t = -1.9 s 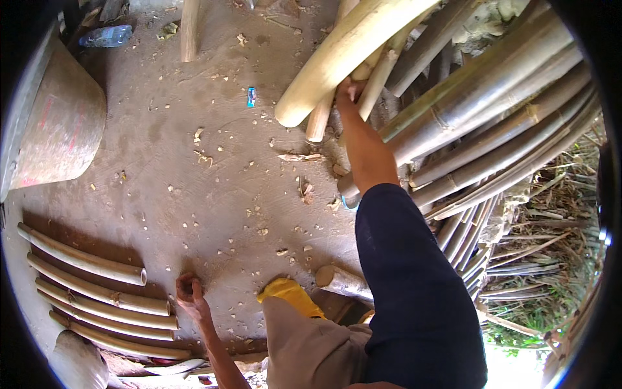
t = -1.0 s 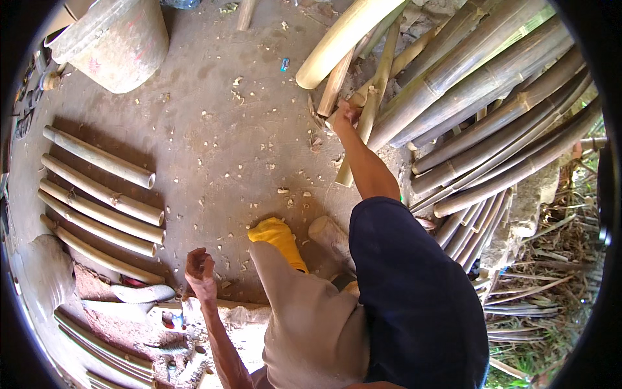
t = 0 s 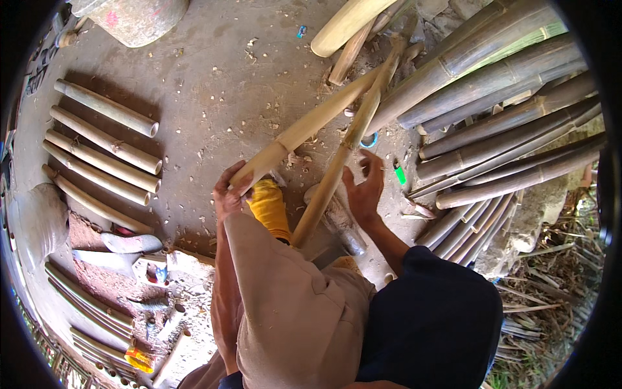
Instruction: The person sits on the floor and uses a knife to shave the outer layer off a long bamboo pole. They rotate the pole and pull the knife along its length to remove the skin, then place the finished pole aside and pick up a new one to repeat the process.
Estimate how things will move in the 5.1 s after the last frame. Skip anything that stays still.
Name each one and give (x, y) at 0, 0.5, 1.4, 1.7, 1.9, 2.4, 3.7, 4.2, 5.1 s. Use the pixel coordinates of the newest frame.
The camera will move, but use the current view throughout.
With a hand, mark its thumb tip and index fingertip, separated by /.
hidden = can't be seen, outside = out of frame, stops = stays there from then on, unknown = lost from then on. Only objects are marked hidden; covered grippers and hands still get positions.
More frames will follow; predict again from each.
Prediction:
long tan bamboo pole: (309, 124) (279, 145) (222, 199) (230, 215) (230, 220) (222, 211) outside outside outside
thin olive bamboo pole: (350, 141) (358, 131) (426, 39) (428, 32) (414, 40) (409, 20) hidden hidden hidden
left hand: (248, 175)/(242, 165) (201, 217)/(194, 202) (88, 340)/(85, 334) (81, 347)/(77, 343) (79, 344)/(74, 340) (80, 344)/(73, 341) (272, 374)/(270, 371) (316, 320)/(316, 318) (322, 299)/(321, 300)
right hand: (340, 168)/(351, 154) (327, 156)/(334, 154) (440, 18)/(447, 32) (424, 18)/(446, 33) (418, 18)/(433, 32) (378, 47)/(382, 43) (205, 377)/(194, 360) (221, 337)/(217, 327) (211, 324)/(198, 318)

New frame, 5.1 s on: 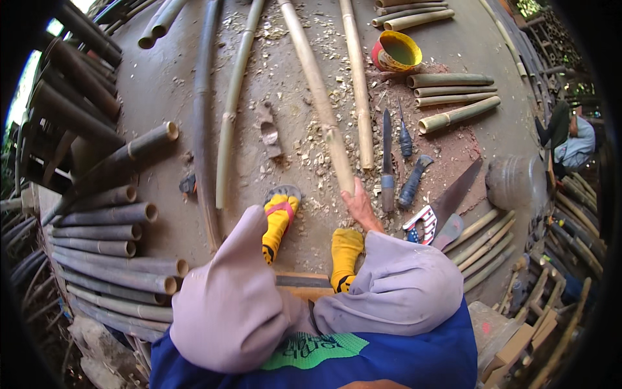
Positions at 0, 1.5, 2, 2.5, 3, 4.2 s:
long tan bamboo pole: (318, 89) (312, 92) (315, 103) stops
pale green bamboo pole: (231, 102) (234, 106) (232, 83) stops
whitish wooden block: hidden hidden hidden (404, 261) (402, 265) (266, 136)
left hand: (251, 286)/(244, 276) (242, 185)/(242, 187) (195, 189)/(188, 180) (214, 200)/(207, 189) (207, 205)/(190, 191) (245, 188)/(228, 157)
right hand: (341, 192)/(352, 179) (344, 193)/(358, 182) (344, 193)/(358, 183) (374, 294)/(389, 283) (371, 293)/(390, 279) (292, 167)/(298, 150)

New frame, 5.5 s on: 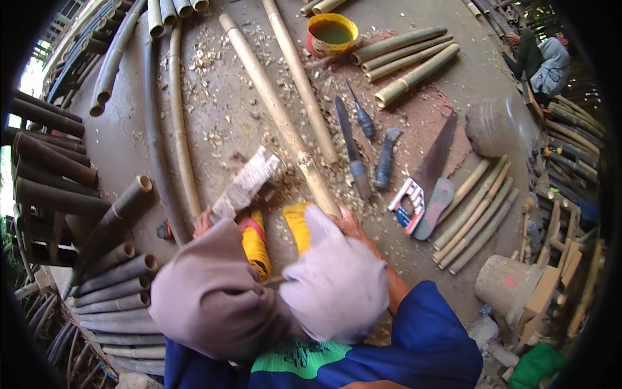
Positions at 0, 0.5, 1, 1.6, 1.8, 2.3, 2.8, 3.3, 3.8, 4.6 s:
long tan bamboo pole: (277, 112) (305, 147) (168, 169) (144, 209) (143, 215) (156, 213) stops
long knife with grey handle: (351, 148) (351, 148) (351, 148) (356, 145) (340, 163) (262, 142) (266, 137) (255, 161) (255, 162) (257, 154)
left hand: (227, 223)/(214, 208) (203, 205)/(194, 192) (106, 124)/(115, 116) (67, 227)/(64, 215) (75, 235)/(69, 223) (73, 242)/(68, 227) (72, 250)/(66, 235) (75, 257)/(64, 236) (84, 276)/(70, 252) (77, 248)/(65, 236)
right hand: (325, 218)/(329, 205) (364, 260)/(369, 244) (303, 210)/(307, 185) (357, 179)/(368, 165) (340, 202)/(351, 188) (275, 190)/(286, 171) (270, 192)/(281, 177) (277, 195)/(286, 180) stops

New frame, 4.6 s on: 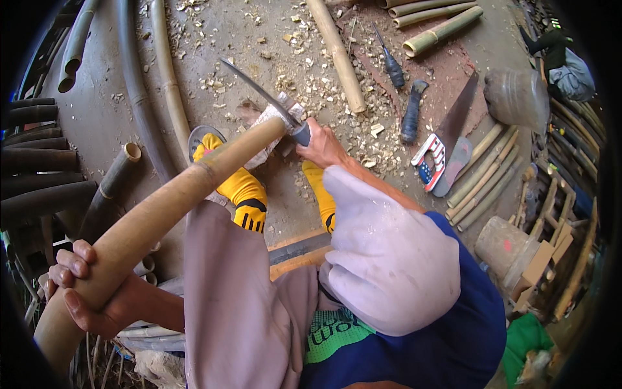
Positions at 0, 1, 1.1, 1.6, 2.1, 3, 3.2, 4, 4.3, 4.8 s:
long knife with grey handle: (269, 99) (289, 76) (269, 106) (269, 97) (272, 97) (272, 84) (270, 102) (270, 98) (275, 93) (268, 93)
left hand: (70, 294)/(51, 278) (97, 325)/(59, 296) (84, 319)/(51, 283) (69, 296)/(50, 281) (85, 318)/(56, 295) (84, 327)/(56, 305) (74, 316)/(47, 282) (84, 327)/(53, 304) (94, 330)/(54, 302) (77, 326)/(52, 302)

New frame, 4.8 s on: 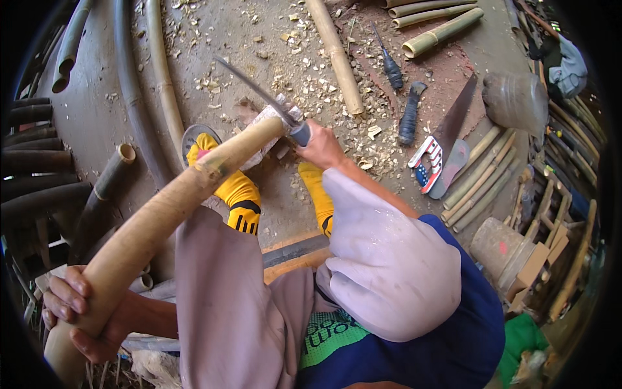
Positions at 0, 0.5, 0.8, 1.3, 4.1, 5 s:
long tan bamboo pole: (160, 216) (160, 229) (154, 245) (129, 269) (118, 384) (175, 387)
long knife with grey handle: (265, 97) (268, 104) (305, 64) (299, 71) (250, 143) (154, 180)
left hand: (81, 339)/(55, 316) (98, 351)/(64, 327) (109, 355)/(67, 334) (91, 355)/(53, 325) unknown
right hand: (299, 144)/(306, 129) (304, 153)/(306, 135) (302, 145)/(310, 125) (312, 139)/(323, 124) (309, 228)/(317, 197) (209, 242)/(219, 216)

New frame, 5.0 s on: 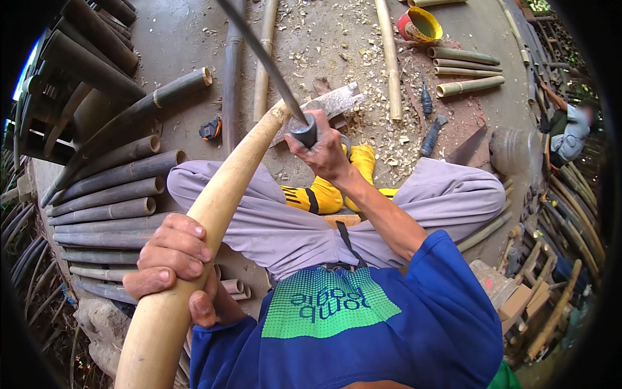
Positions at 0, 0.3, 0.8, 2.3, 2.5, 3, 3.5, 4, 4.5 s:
long tan bamboo pole: (214, 209) (213, 204) (219, 202) (219, 184) (223, 181) (233, 179) (233, 178) (248, 175) (241, 175)
long knife with grey handle: (272, 73) (267, 80) (274, 78) (275, 83) (289, 67) (280, 85) (286, 76) (296, 78) (282, 86)
left hand: (206, 301)/(158, 278) (210, 296)/(162, 279) (217, 294)/(168, 277) (196, 277)/(149, 247) (199, 276)/(150, 245) (197, 271)/(152, 241) (205, 272)/(160, 244) (231, 276)/(185, 251) (212, 268)/(164, 237)
right hand: (284, 139)/(301, 126) (284, 140)/(301, 124) (288, 145)/(304, 124) (297, 135)/(312, 125) (292, 135)/(307, 123) (299, 135)/(311, 124) (302, 133)/(314, 123) (304, 129)/(311, 121) (298, 136)/(311, 128)

